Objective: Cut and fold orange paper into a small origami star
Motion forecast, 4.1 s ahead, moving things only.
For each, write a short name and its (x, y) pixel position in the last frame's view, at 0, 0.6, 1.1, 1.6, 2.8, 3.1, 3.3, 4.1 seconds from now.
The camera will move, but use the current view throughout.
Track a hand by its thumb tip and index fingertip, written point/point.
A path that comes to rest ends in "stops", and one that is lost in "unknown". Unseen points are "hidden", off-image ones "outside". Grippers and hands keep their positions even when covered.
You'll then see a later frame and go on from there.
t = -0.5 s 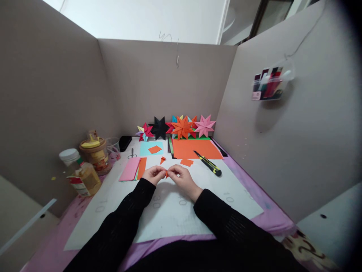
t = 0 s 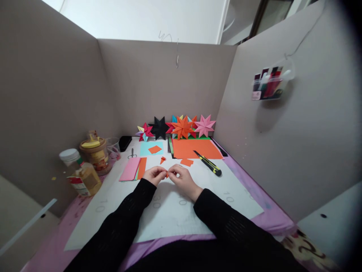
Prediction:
folded orange paper star piece: (167, 175) (166, 171) (168, 173) (167, 170) (163, 167) (166, 172) (166, 174) (165, 178)
left hand: (167, 172)/(166, 173) (166, 169)/(165, 171) (167, 171)/(166, 173) (164, 168)/(162, 171) (159, 167)/(159, 171) (163, 169)/(162, 173) (164, 172)/(165, 173) (160, 167)/(160, 173)
right hand: (170, 173)/(168, 176) (169, 172)/(168, 172) (171, 170)/(173, 167) (167, 172)/(168, 169) (168, 172)/(169, 176) (172, 169)/(170, 166) (169, 173)/(167, 174) (167, 175)/(169, 178)

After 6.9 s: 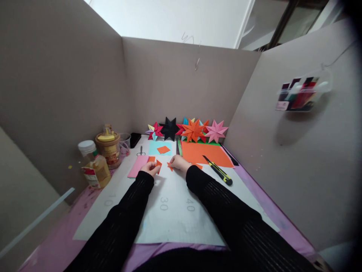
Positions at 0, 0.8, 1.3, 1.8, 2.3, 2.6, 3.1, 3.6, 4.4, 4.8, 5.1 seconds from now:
folded orange paper star piece: (158, 165) (168, 169) (172, 172) (172, 172) (172, 172) (172, 172) (173, 173) (173, 174) stops
folded orange paper star piece: (171, 165) (178, 171) (178, 170) (178, 170) (178, 170) (178, 170) (176, 172) (175, 173) (176, 175) stops
left hand: (161, 166)/(157, 166) (171, 170)/(166, 171) (172, 172)/(171, 173) (172, 172)/(170, 173) (172, 172)/(170, 173) (172, 172)/(170, 173) (173, 174)/(168, 173) (172, 171)/(167, 173) (175, 174)/(171, 170) stops

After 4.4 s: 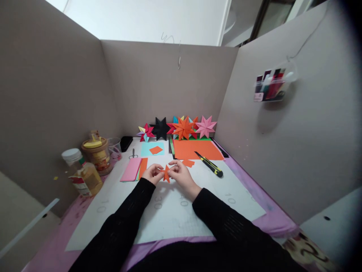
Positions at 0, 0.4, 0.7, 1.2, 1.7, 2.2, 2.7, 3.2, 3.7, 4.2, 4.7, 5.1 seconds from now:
right hand: (169, 172)/(171, 165) (169, 173)/(169, 169) (169, 173)/(168, 169) (168, 174)/(168, 171) (169, 172)/(168, 168) (168, 174)/(171, 176) (169, 173)/(169, 177) stops

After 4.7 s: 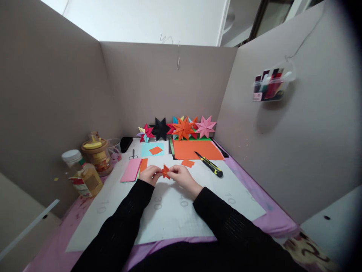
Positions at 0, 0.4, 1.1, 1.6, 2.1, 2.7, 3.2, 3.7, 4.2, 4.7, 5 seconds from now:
folded orange paper star piece: (165, 172) (165, 172) (164, 174) (164, 176) (165, 172) (165, 173) (164, 172) (165, 174) (164, 176) (163, 179) (165, 175)
folded orange paper star piece: (166, 172) (166, 172) (165, 174) (165, 176) (166, 172) (167, 173) (165, 172) (166, 174) (164, 176) (164, 179) (166, 175)

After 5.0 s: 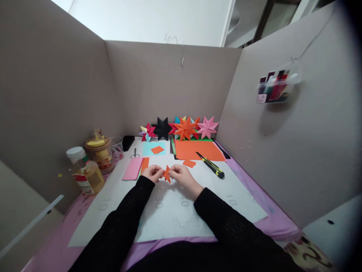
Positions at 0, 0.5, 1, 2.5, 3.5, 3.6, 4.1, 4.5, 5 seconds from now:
folded orange paper star piece: (167, 175) (166, 175) (166, 173) (167, 170) (157, 159) stops
folded orange paper star piece: (167, 175) (167, 175) (168, 172) (168, 169) (157, 159) stops
left hand: (165, 170)/(163, 172) (164, 170)/(163, 173) (167, 173)/(163, 178) (169, 175)/(165, 180) (165, 181)/(165, 183) (164, 181)/(165, 183) (165, 177)/(164, 180) (164, 178)/(163, 180) (145, 170)/(139, 165)
right hand: (170, 172)/(172, 175) (169, 174)/(172, 177) (169, 173)/(173, 176) (170, 171)/(173, 175) (163, 149)/(165, 151) (170, 148)/(171, 149) (190, 164)/(190, 160) (192, 162)/(191, 164) (179, 159)/(176, 158)

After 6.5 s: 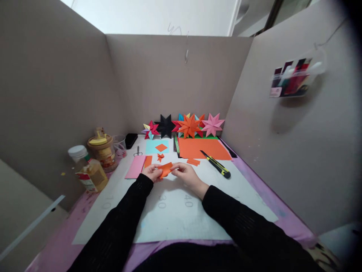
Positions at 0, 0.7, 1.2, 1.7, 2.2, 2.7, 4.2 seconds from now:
small orange paper square: (165, 170) (171, 169) (172, 172) (172, 173) (172, 174) (173, 173) (172, 169)
left hand: (165, 170)/(162, 167) (170, 172)/(167, 174) (170, 172)/(166, 176) (170, 173)/(165, 176) (170, 173)/(165, 177) (171, 174)/(165, 177) (169, 173)/(167, 173)
right hand: (172, 172)/(171, 170) (175, 169)/(177, 170) (176, 168)/(178, 170) (176, 169)/(181, 168) (176, 169)/(181, 167) (176, 168)/(181, 167) (173, 172)/(177, 176)

